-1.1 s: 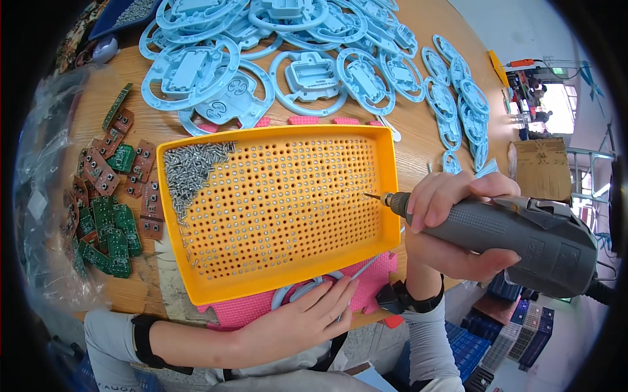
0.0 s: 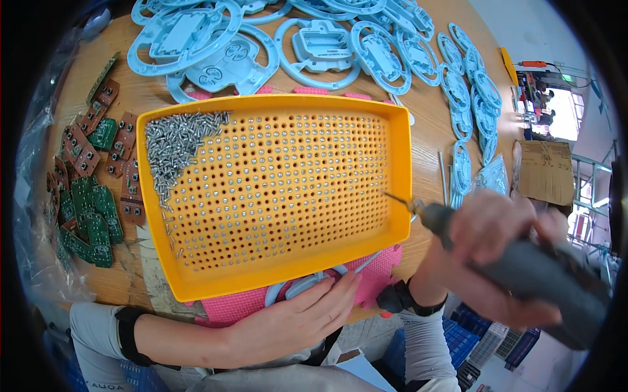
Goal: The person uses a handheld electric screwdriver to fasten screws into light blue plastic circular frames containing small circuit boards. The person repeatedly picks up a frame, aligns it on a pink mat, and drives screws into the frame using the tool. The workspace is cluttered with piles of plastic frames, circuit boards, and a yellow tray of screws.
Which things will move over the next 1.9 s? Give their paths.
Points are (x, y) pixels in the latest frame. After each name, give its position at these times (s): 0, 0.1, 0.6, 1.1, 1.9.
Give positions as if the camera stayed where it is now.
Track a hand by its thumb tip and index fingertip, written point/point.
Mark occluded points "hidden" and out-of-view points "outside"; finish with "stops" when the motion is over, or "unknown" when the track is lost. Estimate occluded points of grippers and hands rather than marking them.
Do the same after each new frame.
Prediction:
grey electric screwdriver: (515, 267) (500, 310) (427, 349) (407, 352) (506, 315)
left hand: (317, 318)/(342, 292) (317, 319)/(342, 294) (316, 331)/(341, 308) (311, 332)/(332, 311) (319, 328)/(346, 300)
right hand: (535, 344)/(552, 221) (510, 384)/(544, 298) outside/(469, 369) outside/(435, 374) (507, 381)/(531, 304)

